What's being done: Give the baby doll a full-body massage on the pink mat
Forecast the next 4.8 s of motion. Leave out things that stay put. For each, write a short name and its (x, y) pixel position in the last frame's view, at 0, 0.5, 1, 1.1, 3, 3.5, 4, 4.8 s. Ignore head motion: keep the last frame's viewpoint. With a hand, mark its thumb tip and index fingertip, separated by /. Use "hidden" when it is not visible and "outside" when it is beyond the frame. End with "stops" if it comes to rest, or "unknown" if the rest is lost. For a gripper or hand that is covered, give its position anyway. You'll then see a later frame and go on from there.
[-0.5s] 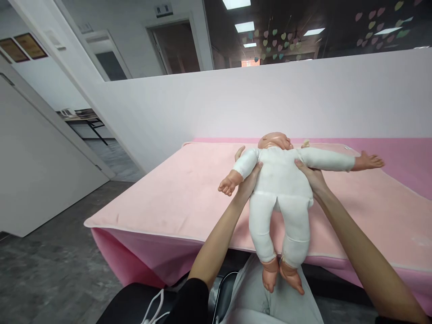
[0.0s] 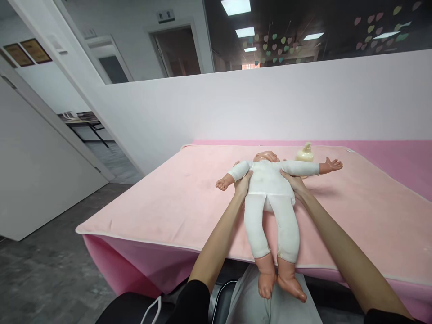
left hand: (252, 171)/(239, 161) (255, 175)/(248, 168) (253, 176)/(254, 181) (254, 176)/(254, 184) (262, 180)/(257, 176) unknown
right hand: (279, 171)/(281, 162) (280, 173)/(278, 173) (275, 183)/(273, 179) (277, 181)/(276, 176) (279, 177)/(281, 178) (278, 179)/(279, 178) (279, 187)/(278, 177) (292, 172)/(291, 178)

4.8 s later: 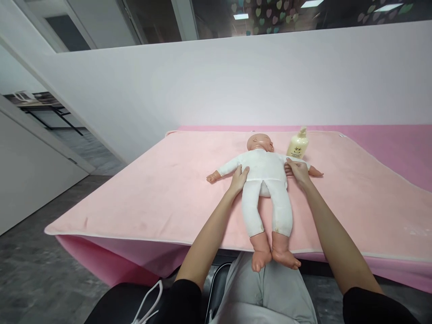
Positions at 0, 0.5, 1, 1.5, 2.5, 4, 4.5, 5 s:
left hand: (248, 167)/(249, 165) (248, 169)/(244, 172) (308, 162)/(305, 151) (277, 125)/(280, 124) (263, 143)/(258, 137) (259, 140)/(253, 136) (257, 139)/(254, 136) (251, 141)/(254, 135)
right hand: (286, 159)/(285, 165) (312, 158)/(305, 162) (299, 159)/(294, 167) (292, 158)/(287, 164) unknown

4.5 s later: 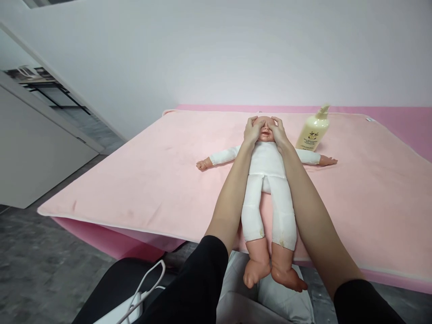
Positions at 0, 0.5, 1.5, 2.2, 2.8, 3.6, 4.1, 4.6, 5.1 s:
left hand: (262, 122)/(259, 117) (255, 123)/(259, 116) (254, 122)/(259, 115) (258, 123)/(259, 116) (257, 120)/(260, 116) (259, 121)/(260, 115) (268, 140)/(266, 120) (265, 135)/(260, 118) (261, 135)/(258, 119)
right hand: (267, 124)/(269, 118) (271, 123)/(270, 118) (274, 124)/(271, 118) (271, 123)/(271, 119) (274, 123)/(272, 119) (275, 123)/(273, 118) (265, 130)/(264, 130) (261, 135)/(266, 125) (266, 134)/(271, 124)

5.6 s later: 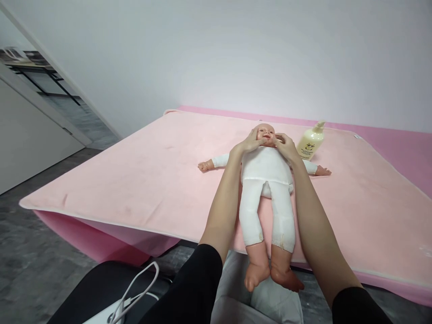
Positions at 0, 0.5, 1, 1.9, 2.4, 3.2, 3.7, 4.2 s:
left hand: (268, 140)/(262, 128) (266, 141)/(261, 131) (260, 140)/(261, 130) (268, 146)/(261, 135) (262, 143)/(258, 134) (267, 144)/(260, 135) (257, 136)/(260, 134) (262, 142)/(259, 138)

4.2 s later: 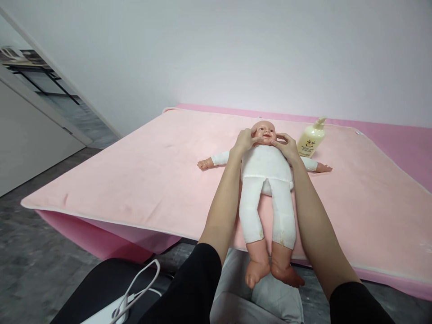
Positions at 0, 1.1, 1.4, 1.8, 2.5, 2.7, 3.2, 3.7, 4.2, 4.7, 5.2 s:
left hand: (262, 139)/(258, 135) (250, 156)/(254, 157) (255, 159)/(258, 160) (273, 126)/(284, 124) (299, 114)/(314, 120) (301, 113)/(315, 116) (274, 173)/(280, 177) (258, 160)/(259, 150) (246, 160)/(255, 152) (253, 160)/(259, 153) (277, 176)/(281, 182)
right hand: (270, 142)/(273, 135) (288, 160)/(281, 158) (287, 159)/(280, 156) (325, 126)/(332, 104) (327, 129)/(318, 117) (328, 129)/(318, 117) (288, 155)/(282, 137) (275, 166)/(264, 164) (257, 168)/(253, 158) (265, 161)/(272, 151) (285, 166)/(278, 152)

